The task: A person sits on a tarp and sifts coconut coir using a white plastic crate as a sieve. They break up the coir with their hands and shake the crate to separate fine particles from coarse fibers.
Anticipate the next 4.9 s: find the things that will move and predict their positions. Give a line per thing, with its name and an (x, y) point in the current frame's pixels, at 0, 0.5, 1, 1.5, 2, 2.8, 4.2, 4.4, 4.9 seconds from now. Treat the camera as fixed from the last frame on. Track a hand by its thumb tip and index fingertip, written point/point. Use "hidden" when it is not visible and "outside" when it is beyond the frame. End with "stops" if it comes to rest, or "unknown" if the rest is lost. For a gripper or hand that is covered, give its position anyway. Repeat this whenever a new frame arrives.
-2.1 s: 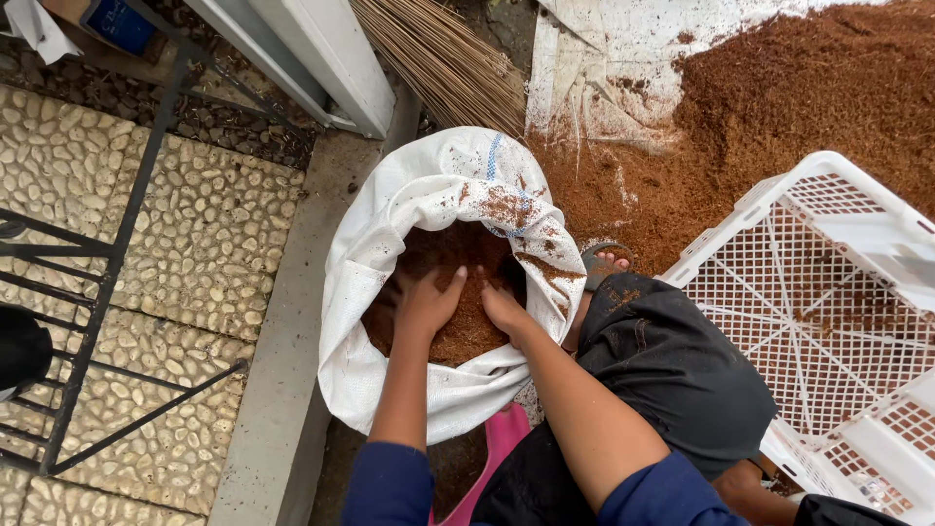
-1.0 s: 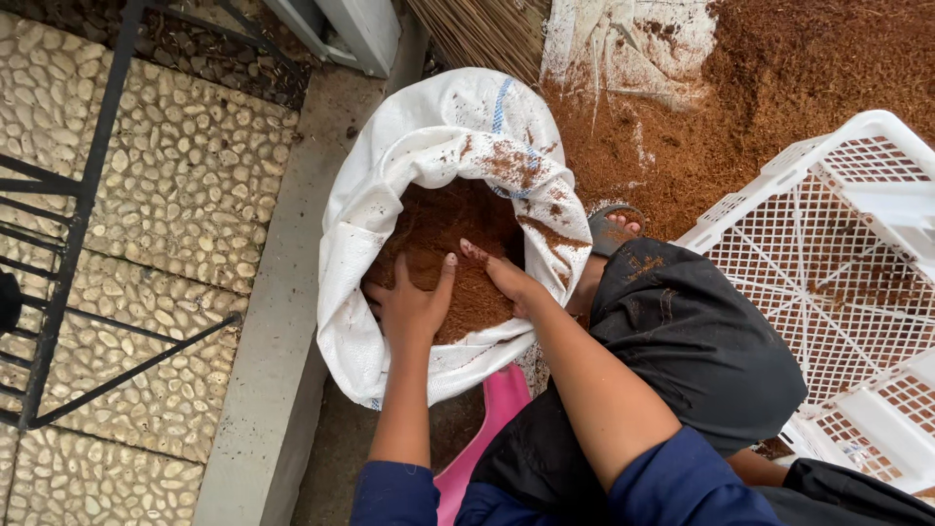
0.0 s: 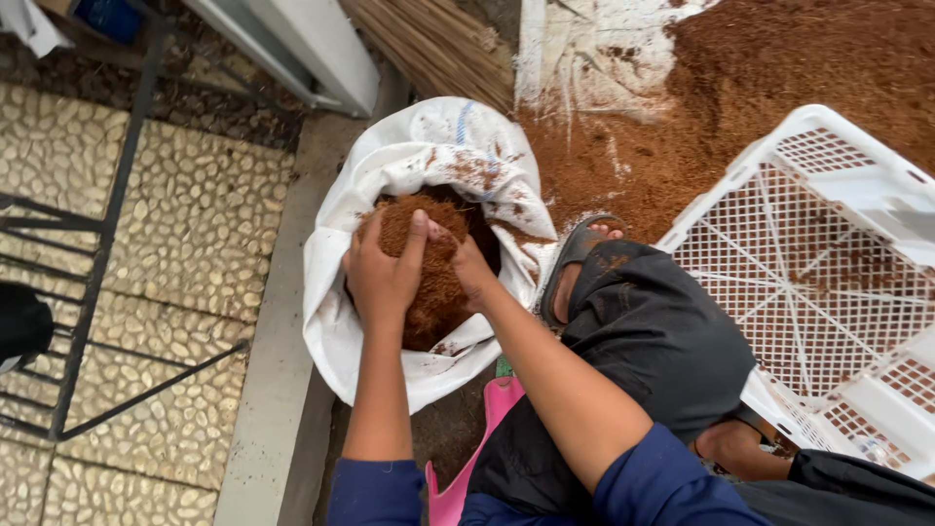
clump of brown coconut coir: (421, 256) (747, 155) outside outside outside outside outside outside outside
left hand: (425, 214)/(388, 215) (818, 135)/(721, 62) outside outside outside outside outside outside (903, 280)/(914, 247)
right hand: (429, 219)/(432, 218) (756, 136)/(728, 118) outside (925, 317)/outside outside (922, 327)/outside outside outside outside

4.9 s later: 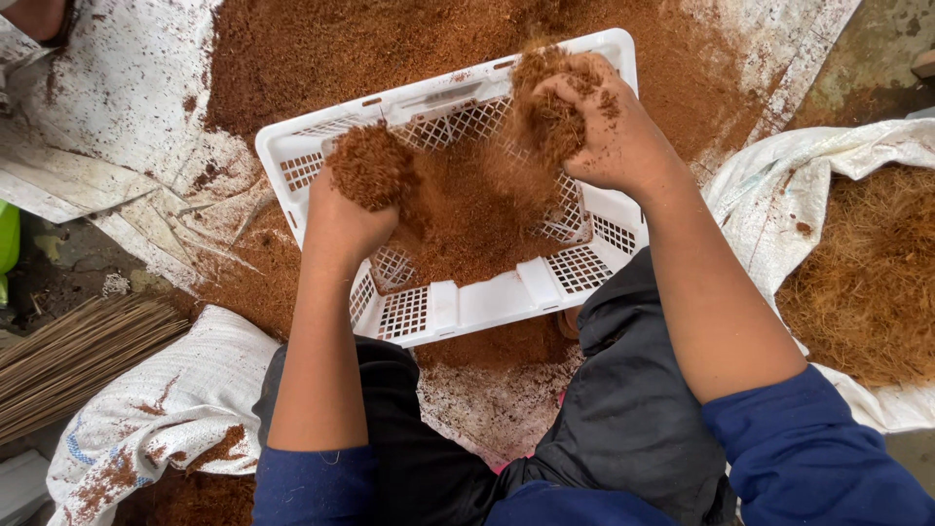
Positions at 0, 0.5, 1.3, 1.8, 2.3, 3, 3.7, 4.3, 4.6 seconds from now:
clump of brown coconut coir: (467, 168) (467, 199) (469, 216) stops
left hand: (408, 222)/(390, 191) (373, 215)/(369, 182) (414, 241)/(397, 182) (415, 241)/(406, 218) (422, 233)/(397, 223) (417, 244)/(394, 238) (413, 241)/(387, 230) outside outside
right hand: (553, 167)/(538, 110) (552, 157)/(547, 117) (527, 200)/(544, 106) (520, 236)/(526, 220) (496, 206)/(492, 189) (494, 169)/(505, 144) (517, 164)/(560, 176) outside (272, 460)/(299, 436)

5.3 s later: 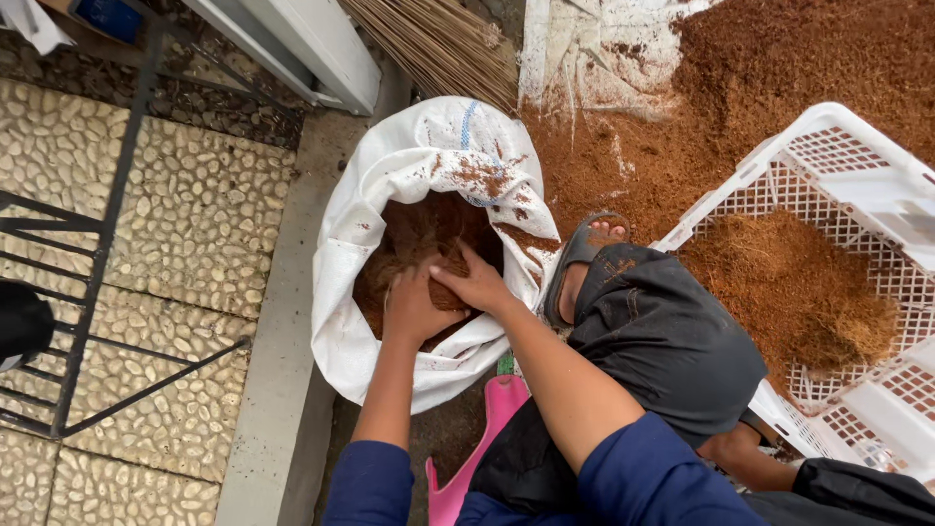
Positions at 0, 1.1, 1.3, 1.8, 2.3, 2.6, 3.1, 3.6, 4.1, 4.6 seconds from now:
clump of brown coconut coir: (443, 281) (417, 260) (427, 243) outside outside outside outside outside outside outside
left hand: (466, 323)/(436, 267) (450, 307)/(399, 250) (459, 293)/(406, 222) outside outside (929, 317)/outside outside outside outside outside
right hand: (433, 268)/(460, 247) (395, 285)/(412, 242) (408, 267)/(423, 214) outside outside outside outside outside outside outside

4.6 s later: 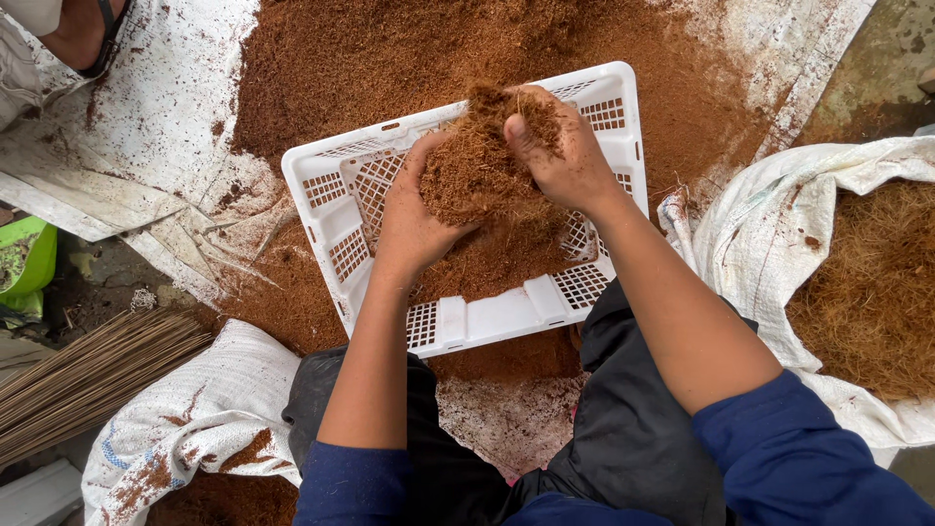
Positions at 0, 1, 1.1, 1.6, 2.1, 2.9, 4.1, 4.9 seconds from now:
white plastic crate: (470, 210) (470, 210) (470, 210) (470, 210) (470, 210) (470, 210) (470, 210) (502, 196)
clump of brown coconut coir: (482, 158) (467, 167) (468, 163) (470, 173) (478, 181) (492, 187) (459, 185) hidden
left hand: (491, 220)/(459, 148) (491, 199)/(448, 165) (491, 199)/(452, 161) (500, 195)/(447, 142) (373, 137)/(389, 157) (464, 199)/(397, 180) (479, 229)/(438, 165) (317, 253)/(321, 258)
right hand: (505, 138)/(508, 135) (517, 200)/(502, 167) (504, 201)/(498, 147) (485, 196)/(463, 145) (490, 168)/(493, 147) (546, 190)/(502, 155) (503, 238)/(494, 161) (679, 162)/(674, 161)

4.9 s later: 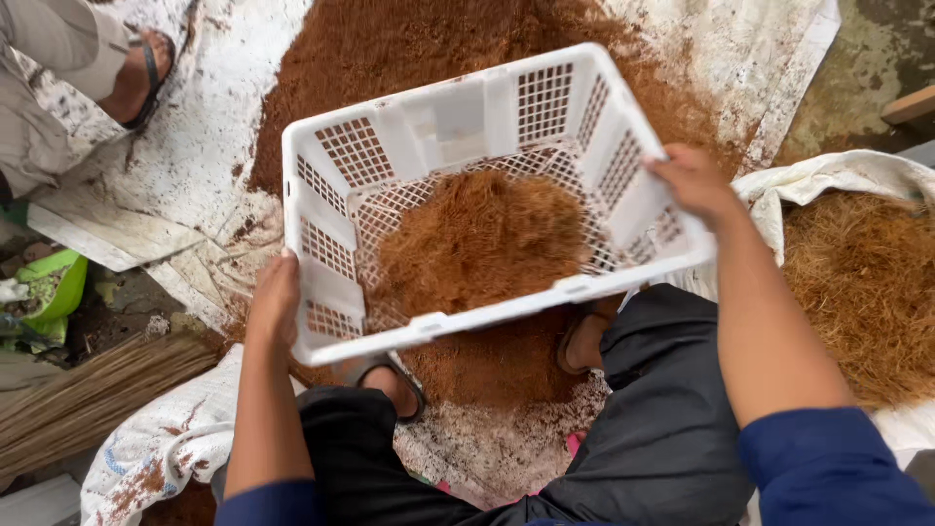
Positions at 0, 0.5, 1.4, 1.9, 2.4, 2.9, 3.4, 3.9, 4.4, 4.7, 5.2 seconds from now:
white plastic crate: (482, 212) (504, 202) (452, 143) (448, 154) (430, 138) (424, 194) (454, 178) (449, 149) (445, 152) (446, 153) (441, 141)
left hand: (313, 259)/(319, 268) (239, 264)/(274, 283) (252, 181)/(282, 211) (244, 195)/(269, 229) (229, 212)/(262, 253) (238, 224)/(269, 259) (241, 217)/(279, 252) (225, 197)/(265, 241) (227, 199)/(262, 246) (234, 201)/(267, 244) (238, 205)/(281, 241)
right hand: (640, 178)/(638, 179) (743, 155)/(743, 155) (671, 106)/(669, 117) (670, 104)/(669, 122) (689, 101)/(685, 113) (640, 176)/(648, 178) (668, 143)/(658, 156) (693, 114)/(684, 135) (684, 118)/(680, 142) (685, 112)/(674, 138) (681, 109)/(677, 138)

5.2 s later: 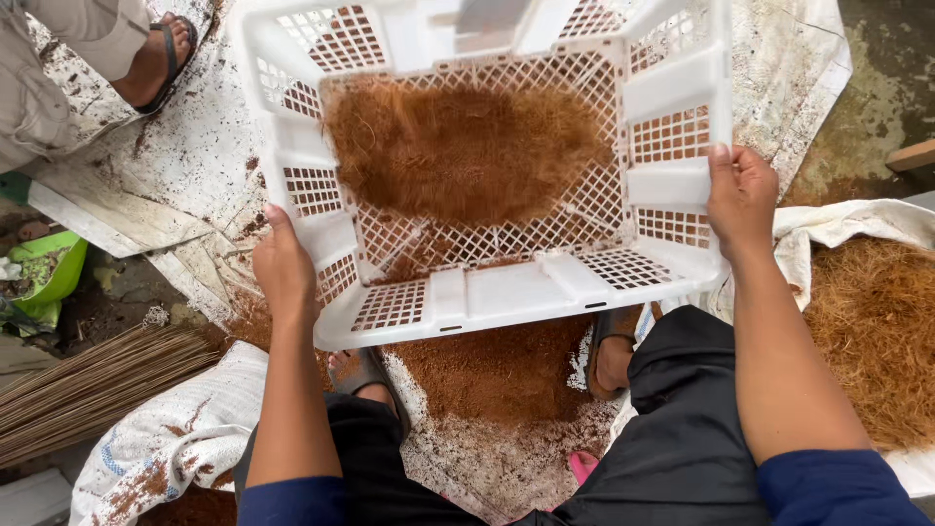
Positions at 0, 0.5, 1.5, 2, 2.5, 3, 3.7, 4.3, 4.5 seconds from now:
white plastic crate: (482, 164) (491, 135) (473, 198) (512, 161) (502, 143) (499, 165) (506, 175) (465, 218) (534, 221)
left hand: (272, 212)/(311, 251) (270, 214)/(302, 263) (263, 215)/(284, 239) (302, 210)/(330, 246) (285, 201)/(317, 246) (289, 217)/(326, 238) (307, 215)/(344, 245) (270, 243)/(289, 269) (313, 257)/(336, 277)
right hand: (719, 152)/(712, 179) (761, 146)/(749, 173) (679, 198)/(672, 202) (756, 170)/(754, 182) (763, 160)/(753, 176) (739, 165)/(728, 180) (736, 167)/(728, 177) (679, 234)/(677, 238) (736, 196)/(732, 202)

